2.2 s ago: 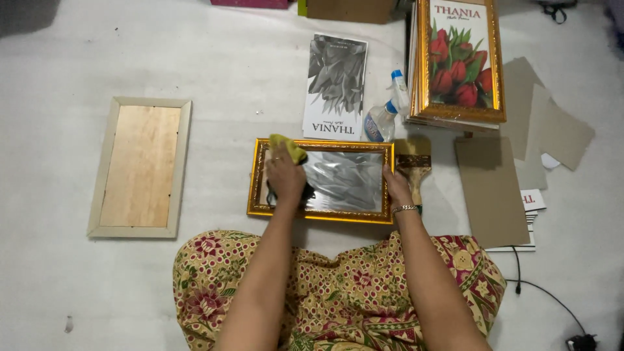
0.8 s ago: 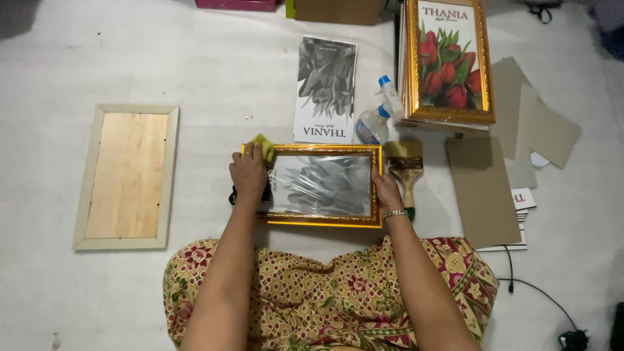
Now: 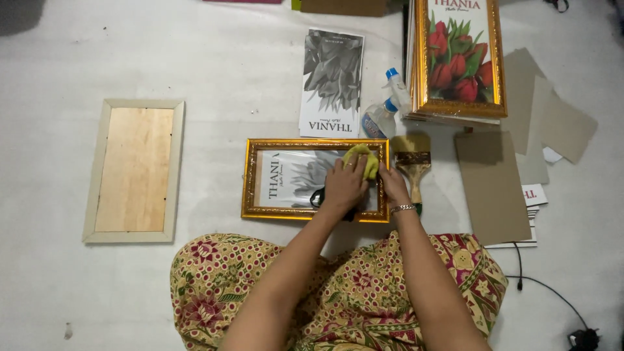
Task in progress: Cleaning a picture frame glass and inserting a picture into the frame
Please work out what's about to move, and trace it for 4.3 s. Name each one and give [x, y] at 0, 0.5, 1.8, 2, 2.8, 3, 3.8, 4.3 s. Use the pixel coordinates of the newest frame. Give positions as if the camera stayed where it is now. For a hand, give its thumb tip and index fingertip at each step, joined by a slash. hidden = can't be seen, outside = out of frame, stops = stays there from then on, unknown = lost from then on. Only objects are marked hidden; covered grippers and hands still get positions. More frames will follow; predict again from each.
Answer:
yellow and black cleaning cloth: [355, 169] [268, 176] [337, 195] [342, 198] [336, 200] [350, 203] [344, 204] [297, 204]
left hand: [364, 182]/[364, 156] [274, 184]/[263, 164] [343, 200]/[343, 179] [349, 213]/[349, 187] [342, 209]/[341, 187] [350, 205]/[358, 193] [356, 216]/[350, 195] [300, 209]/[302, 201]

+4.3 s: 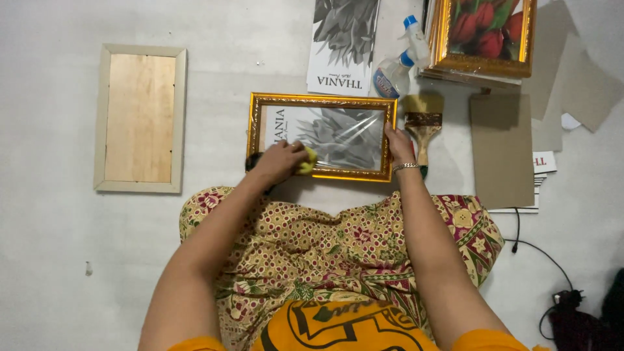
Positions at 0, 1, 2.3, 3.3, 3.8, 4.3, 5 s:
yellow and black cleaning cloth: [298, 161] [299, 133] [257, 119] [274, 145] [278, 113] [311, 139] [336, 151]
left hand: [302, 166]/[304, 159] [305, 139]/[307, 121] [261, 122]/[248, 105] [278, 159]/[280, 134] [285, 117]/[279, 94] [320, 150]/[323, 126] [345, 160]/[349, 139]

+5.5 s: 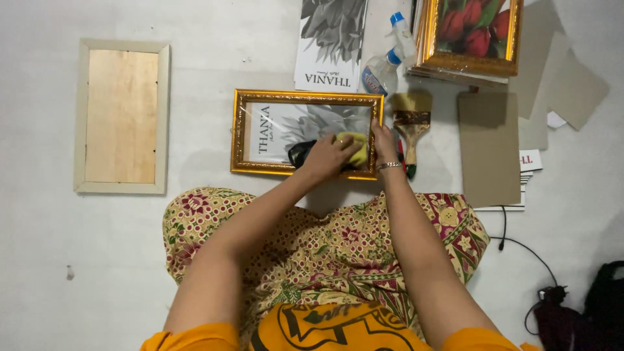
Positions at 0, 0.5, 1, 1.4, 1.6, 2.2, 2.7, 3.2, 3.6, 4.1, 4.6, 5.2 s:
yellow and black cleaning cloth: [345, 150] [360, 119] [343, 160] [333, 114] [322, 153] [301, 118] [269, 125] [262, 109] [363, 123] [255, 120] [355, 151] [257, 140]
left hand: [353, 158]/[359, 143] [359, 117]/[367, 97] [347, 175]/[358, 159] [336, 121]/[347, 108] [325, 163]/[333, 151] [303, 134]/[308, 113] [266, 135]/[275, 118] [262, 118]/[259, 94] [366, 133]/[371, 111] [259, 134]/[254, 112] [361, 166]/[363, 149] [259, 151]/[253, 138]
right hand: [375, 119]/[374, 130] [389, 114]/[380, 124] [385, 118]/[373, 128] [385, 119]/[375, 125] [381, 120]/[377, 124] [382, 121]/[376, 124] [380, 121]/[373, 124] [380, 120]/[372, 123] [380, 126]/[377, 122] [379, 120]/[373, 124] stops

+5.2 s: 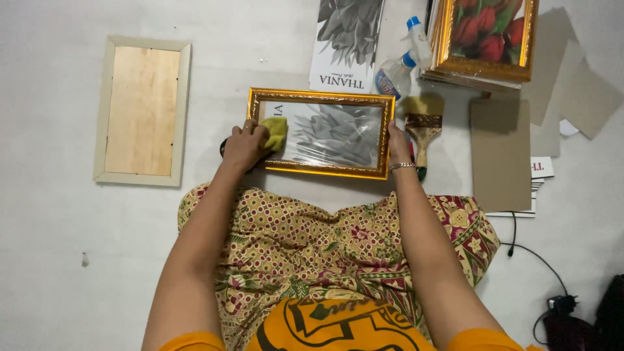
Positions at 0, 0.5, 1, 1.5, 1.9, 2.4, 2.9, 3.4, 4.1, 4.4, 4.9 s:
gold frame with black-and-white flower picture: [320, 133] [320, 130] [317, 129] [313, 133] [315, 132] [321, 130] [322, 130] [325, 123] [325, 124] [329, 121] [328, 115]
yellow and black cleaning cloth: [267, 137] [355, 126] [293, 126] [432, 124] [429, 133] [434, 134] stops
left hand: [269, 148]/[263, 135] [359, 139]/[359, 122] [296, 138]/[296, 122] [429, 127]/[419, 109] [428, 141]/[423, 121] [245, 113]/[230, 111] [253, 109]/[257, 118] [237, 103]/[252, 107] [227, 108]/[239, 117] [232, 110]/[240, 107] [241, 100]/[259, 111]
right hand: [390, 120]/[383, 124] [398, 110]/[394, 119] [389, 115]/[386, 117] [393, 117]/[386, 120] [393, 120]/[389, 126] [391, 120]/[388, 126] [392, 119]/[389, 120] [400, 121]/[401, 111] [403, 140]/[402, 126] [397, 136]/[399, 120] [402, 122]/[399, 120]

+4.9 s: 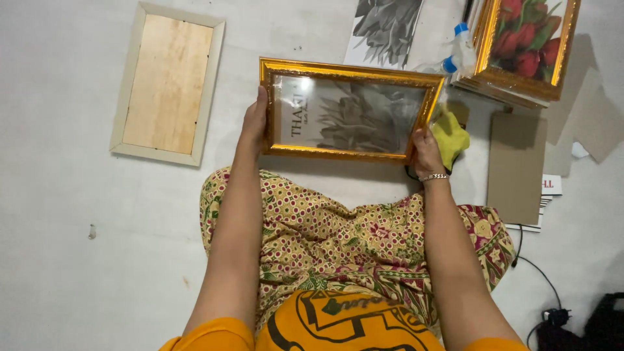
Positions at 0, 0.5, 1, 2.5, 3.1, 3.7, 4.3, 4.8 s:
gold frame with black-and-white flower picture: [346, 111] [346, 108] [345, 111] [170, 71] [158, 71] [165, 73] [163, 83] [163, 83]
left hand: [263, 84]/[275, 98] [280, 105]/[273, 103] [279, 111]/[272, 111] [161, 134]/[159, 142] [149, 121]/[146, 143] [162, 138]/[147, 148] [303, 127]/[282, 96] [319, 133]/[316, 113]
right hand: [418, 127]/[413, 125] [422, 124]/[414, 127] [418, 124]/[415, 123] [210, 69]/[224, 57] [203, 99]/[213, 78] [202, 111]/[216, 91] [355, 145]/[352, 140] [462, 118]/[459, 112]

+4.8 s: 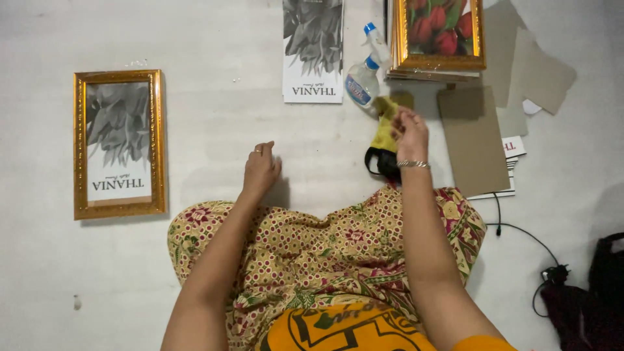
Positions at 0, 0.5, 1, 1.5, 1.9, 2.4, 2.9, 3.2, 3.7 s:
gold frame with red tulip picture: [438, 17] [445, 27] [455, 28] [473, 42] [447, 89] [311, 156] [297, 151] [291, 154] [295, 151]
left hand: [279, 161]/[272, 143] [421, 114]/[398, 79] [440, 97]/[411, 71] [458, 95]/[430, 57] [309, 94]/[302, 77] [224, 146]/[228, 154] [230, 153]/[232, 161] [226, 153]/[229, 162] [239, 155]/[237, 163]
right hand: [405, 114]/[401, 109] [486, 69]/[491, 71] [497, 59]/[499, 67] [517, 81]/[511, 76] [538, 111]/[531, 98] [395, 121]/[392, 123] [371, 158]/[374, 160] [359, 168]/[362, 165] [358, 167]/[364, 160]

